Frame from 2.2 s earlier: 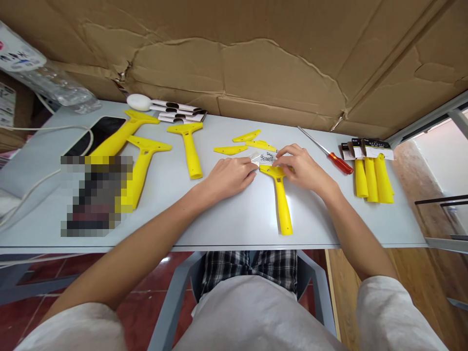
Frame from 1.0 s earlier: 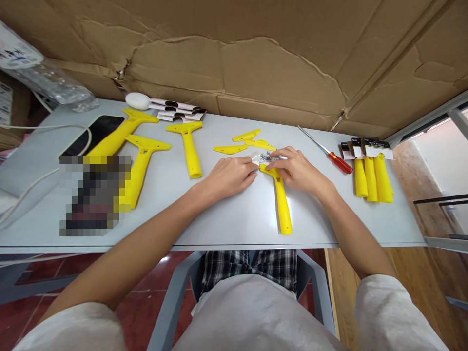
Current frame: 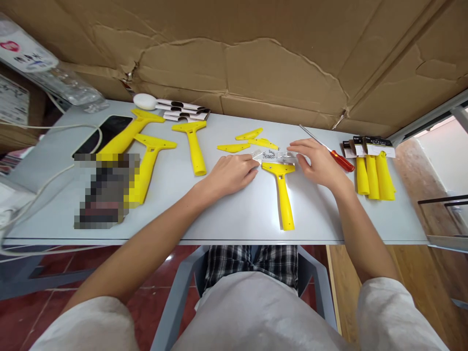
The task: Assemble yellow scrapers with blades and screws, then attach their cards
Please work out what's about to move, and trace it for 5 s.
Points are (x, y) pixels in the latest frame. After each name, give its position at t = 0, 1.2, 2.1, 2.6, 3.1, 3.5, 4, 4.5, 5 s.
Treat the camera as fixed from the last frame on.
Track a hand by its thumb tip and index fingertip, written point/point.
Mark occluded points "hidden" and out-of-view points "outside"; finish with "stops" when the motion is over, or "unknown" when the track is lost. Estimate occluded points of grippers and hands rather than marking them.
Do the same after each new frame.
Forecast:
left hand: (254, 170)/(255, 171) (258, 197)/(257, 177) (257, 196)/(255, 177) (257, 197)/(256, 178) (256, 196)/(254, 177) (256, 197)/(254, 178) (256, 197)/(254, 177) (271, 189)/(267, 176) (282, 197)/(281, 191)
right hand: (299, 155)/(284, 151) (302, 194)/(300, 175) (302, 195)/(300, 177) (302, 195)/(299, 178) stops

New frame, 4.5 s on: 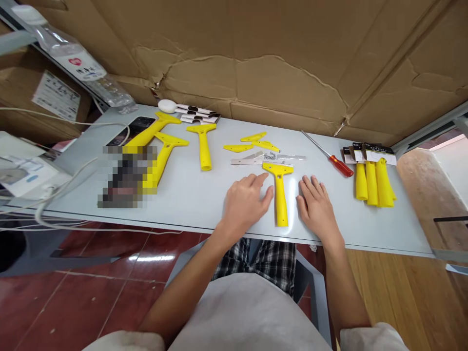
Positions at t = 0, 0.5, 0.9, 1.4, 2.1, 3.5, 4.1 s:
yellow scraper with blade: (279, 189) (277, 185) (267, 188) (271, 187) (271, 186) (241, 164) (244, 164)
left hand: (268, 186)/(266, 175) (279, 195)/(279, 190) (262, 200)/(264, 197) (267, 192)/(268, 173) (270, 191)/(269, 175) (260, 169)/(256, 160) (259, 170)/(255, 162)
right hand: (300, 197)/(297, 181) (300, 197)/(297, 182) (300, 197)/(296, 184) (300, 198)/(297, 184) (299, 198)/(296, 183) (297, 158)/(291, 153) (284, 151)/(280, 154)

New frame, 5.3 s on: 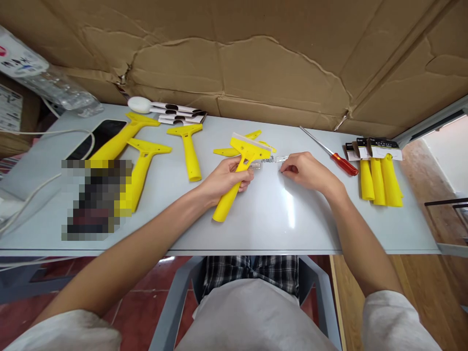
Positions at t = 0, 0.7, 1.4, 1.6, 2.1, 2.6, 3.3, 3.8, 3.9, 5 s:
red-handled screwdriver: (332, 154) (332, 154) (332, 154) (332, 154) (332, 154) (332, 154) (332, 154) (333, 154) (334, 155) (353, 150)
left hand: (255, 179)/(250, 170) (260, 187)/(257, 176) (260, 188)/(255, 177) (259, 187)/(254, 178) (260, 187)/(255, 178) (259, 186)/(254, 180) (260, 186)/(252, 178) stops
right hand: (289, 172)/(282, 177) (266, 168)/(266, 163) (263, 167)/(268, 166) (262, 167)/(268, 166) (264, 166)/(268, 167) (264, 166)/(269, 166) (268, 162)/(274, 162) (333, 156)/(334, 150) (336, 159)/(339, 153) (379, 156)/(380, 144)

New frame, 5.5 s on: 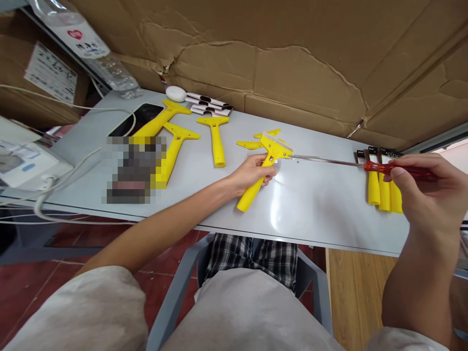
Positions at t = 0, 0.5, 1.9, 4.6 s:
red-handled screwdriver: (364, 159) (361, 164) (354, 158) hidden

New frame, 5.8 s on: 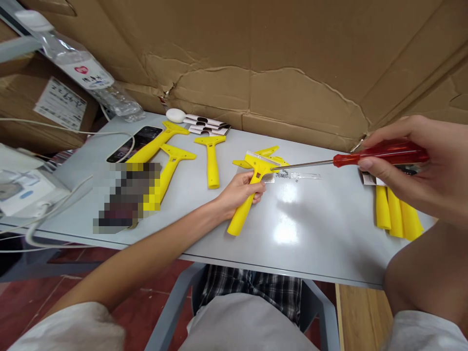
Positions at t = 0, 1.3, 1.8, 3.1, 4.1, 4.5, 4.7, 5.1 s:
right hand: (360, 166)/(362, 152) (358, 171)/(361, 158) (355, 173)/(364, 159) (358, 172)/(361, 157) (357, 172)/(361, 159) (356, 168)/(365, 157) (361, 174)/(365, 161) (360, 170)/(364, 155)

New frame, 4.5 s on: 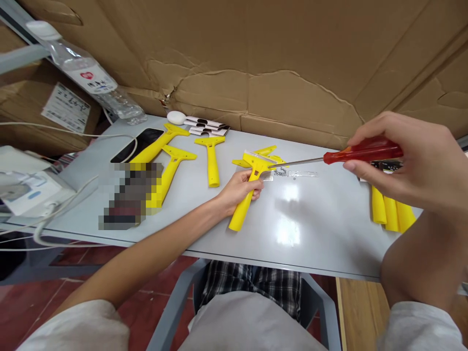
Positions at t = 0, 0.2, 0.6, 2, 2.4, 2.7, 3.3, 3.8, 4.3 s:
right hand: (346, 163)/(353, 152) (350, 167)/(353, 155) (349, 164)/(352, 150) (349, 159)/(349, 152) (349, 163)/(347, 154) (345, 157)/(351, 153) (343, 156)/(349, 145) (339, 164)/(337, 164) (339, 162)/(349, 155)

